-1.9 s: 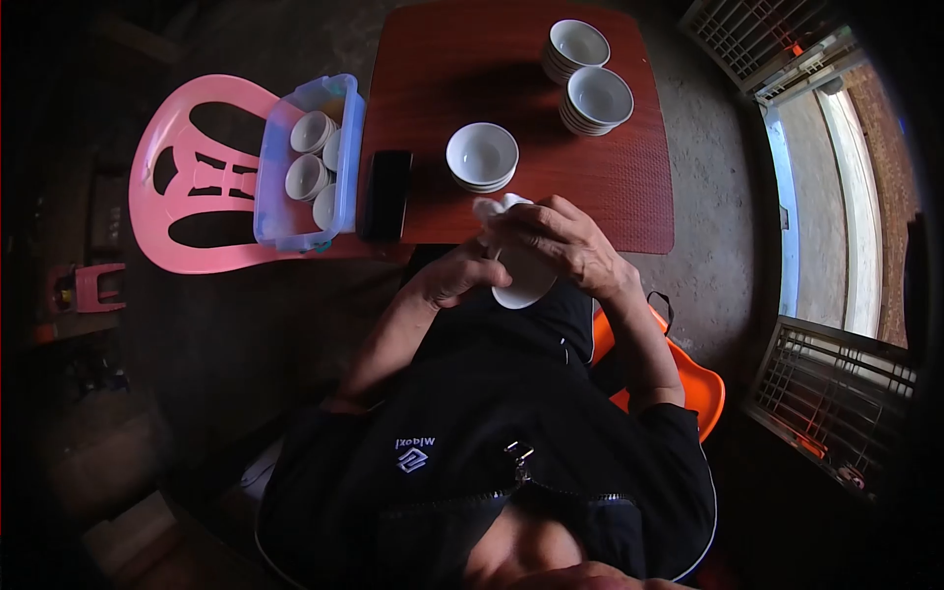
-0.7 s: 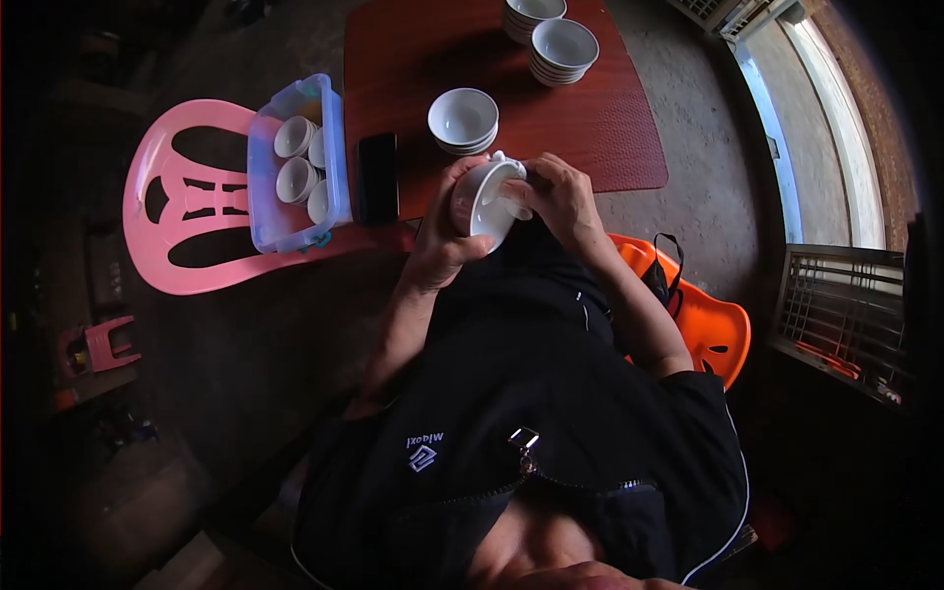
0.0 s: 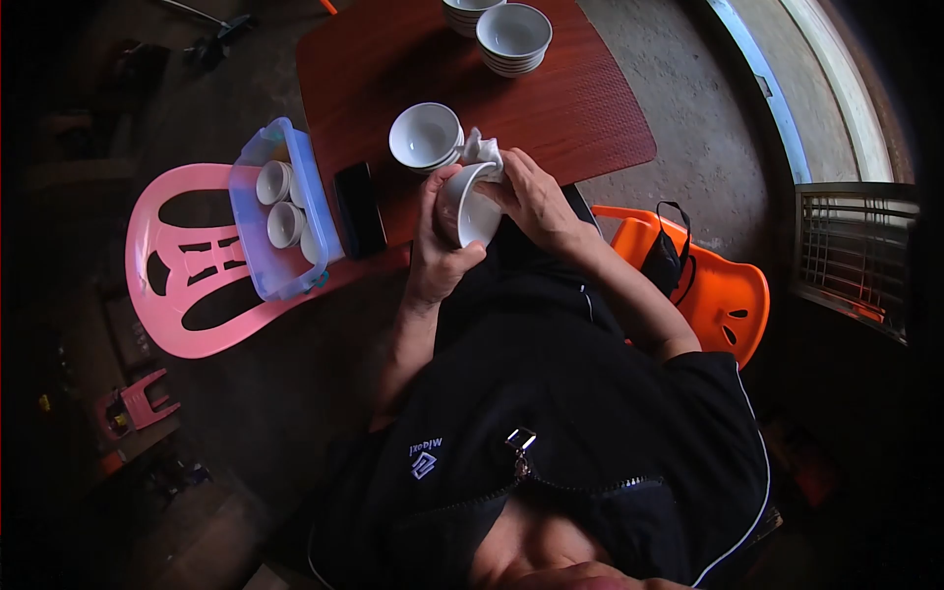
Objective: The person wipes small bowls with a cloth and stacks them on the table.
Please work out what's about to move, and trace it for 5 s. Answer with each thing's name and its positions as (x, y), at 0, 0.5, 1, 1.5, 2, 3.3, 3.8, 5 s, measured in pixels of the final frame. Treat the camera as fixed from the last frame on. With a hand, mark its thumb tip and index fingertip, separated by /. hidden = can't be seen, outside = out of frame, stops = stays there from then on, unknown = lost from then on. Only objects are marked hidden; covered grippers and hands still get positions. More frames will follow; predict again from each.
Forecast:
small white bowl: (469, 206) (454, 205) (458, 203) (435, 202) (456, 196) (426, 196) (451, 224) (433, 205)
white wiping cloth: (482, 153) (475, 180) (476, 197) (477, 188) (439, 221) (422, 263) (388, 203) (454, 180)
left hand: (478, 244)/(455, 169) (456, 225)/(429, 168) (450, 219)/(422, 166) (419, 200)/(420, 173) (421, 193)/(438, 168) (390, 193)/(402, 167) (391, 195)/(429, 180) (440, 225)/(411, 179)
right hand: (482, 188)/(482, 159) (464, 189)/(470, 161) (467, 190)/(474, 188) (469, 197)/(471, 179) (447, 233)/(433, 213) (446, 261)/(414, 235) (443, 222)/(399, 211) (465, 188)/(458, 169)

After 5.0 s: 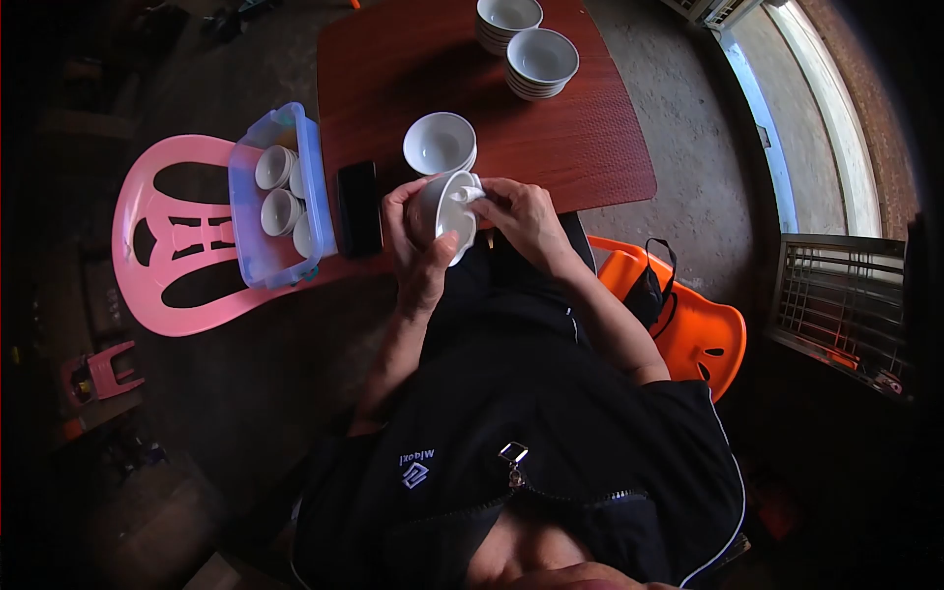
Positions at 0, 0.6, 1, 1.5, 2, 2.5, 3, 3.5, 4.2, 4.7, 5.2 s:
small white bowl: (447, 215) (452, 217) (451, 216) (461, 216) (459, 215) (459, 219) (454, 220) (443, 216) (451, 208) (447, 227) (470, 217)
white wiping cloth: (468, 193) (474, 197) (474, 182) (481, 178) (480, 176) (470, 181) (445, 218) (435, 218) (438, 258) (473, 259) (482, 168)
left hand: (452, 236)/(428, 186) (459, 234)/(438, 183) (456, 238)/(437, 181) (466, 232)/(458, 184) (461, 220)/(451, 174) (433, 197)/(439, 173) (430, 195)/(444, 176) (414, 192)/(432, 175) (417, 191)/(438, 177) (393, 194)/(450, 181) (454, 233)/(464, 210)
right hand: (477, 202)/(472, 183) (483, 207)/(480, 191) (479, 196)/(476, 178) (485, 198)/(482, 179) (482, 193)/(486, 178) (475, 225)/(456, 195) (461, 237)/(439, 211) (450, 229)/(433, 209) (469, 275)/(442, 249) (485, 264)/(461, 244) (460, 228)/(443, 192)

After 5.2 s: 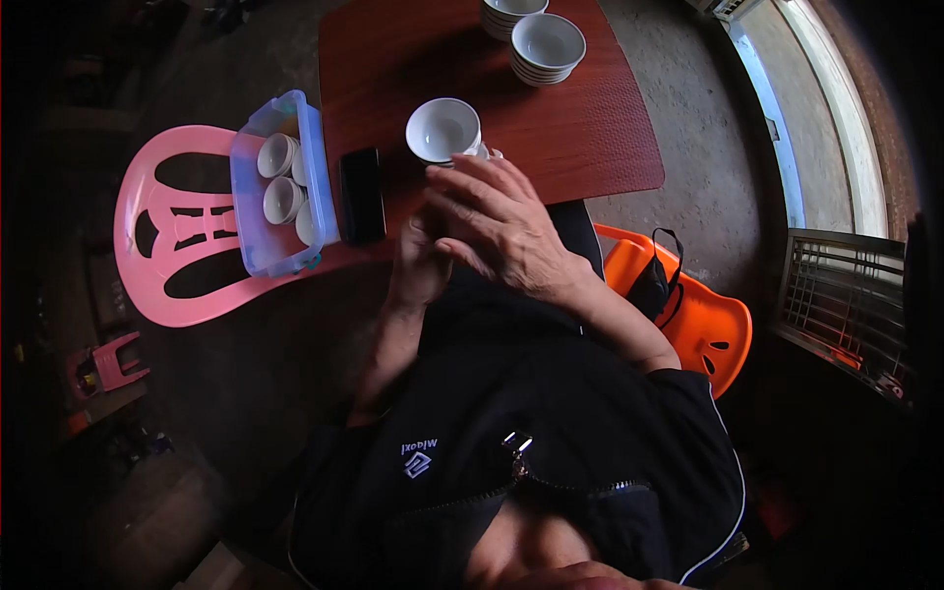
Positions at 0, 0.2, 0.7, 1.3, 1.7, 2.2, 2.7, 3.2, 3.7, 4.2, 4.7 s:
small white bowl: (473, 205) (483, 201) (481, 213) (479, 202) (467, 224) (434, 198) (442, 205) (450, 211) (459, 218) (449, 199) (272, 202)
white wiping cloth: (485, 155) (485, 155) (484, 154) (483, 154) (473, 183) (496, 185) hidden hidden hidden hidden (458, 228)
left hand: (457, 221)/(467, 197) (477, 232)/(483, 217) (475, 238)/(479, 232) (477, 244)/(478, 229) (480, 253)/(476, 242) (425, 255)/(425, 200) (454, 233)/(456, 209) (463, 263)/(469, 233) (426, 225)/(459, 188) (444, 230)/(461, 201) (293, 237)/(281, 216)
right hand: (462, 216)/(445, 179) (482, 143)/(456, 144) (476, 154)/(446, 150) (481, 142)/(450, 157) (467, 163)/(441, 172) (486, 170)/(460, 146) (432, 228)/(397, 200) (433, 240)/(402, 214) (474, 154)/(445, 153) (488, 150)/(453, 153) (451, 198)/(420, 221)

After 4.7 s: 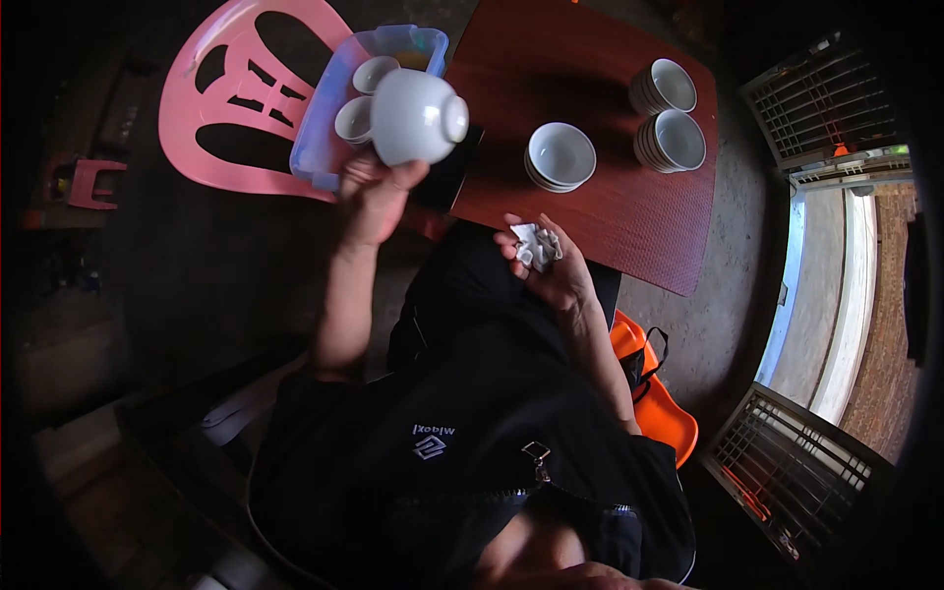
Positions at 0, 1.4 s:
small white bowl: (416, 118) (380, 151)
white wiping cloth: (535, 245) (608, 167)
left hand: (415, 164)/(414, 138) (382, 147)/(384, 137)
right hand: (546, 217)/(508, 220) (626, 202)/(630, 183)

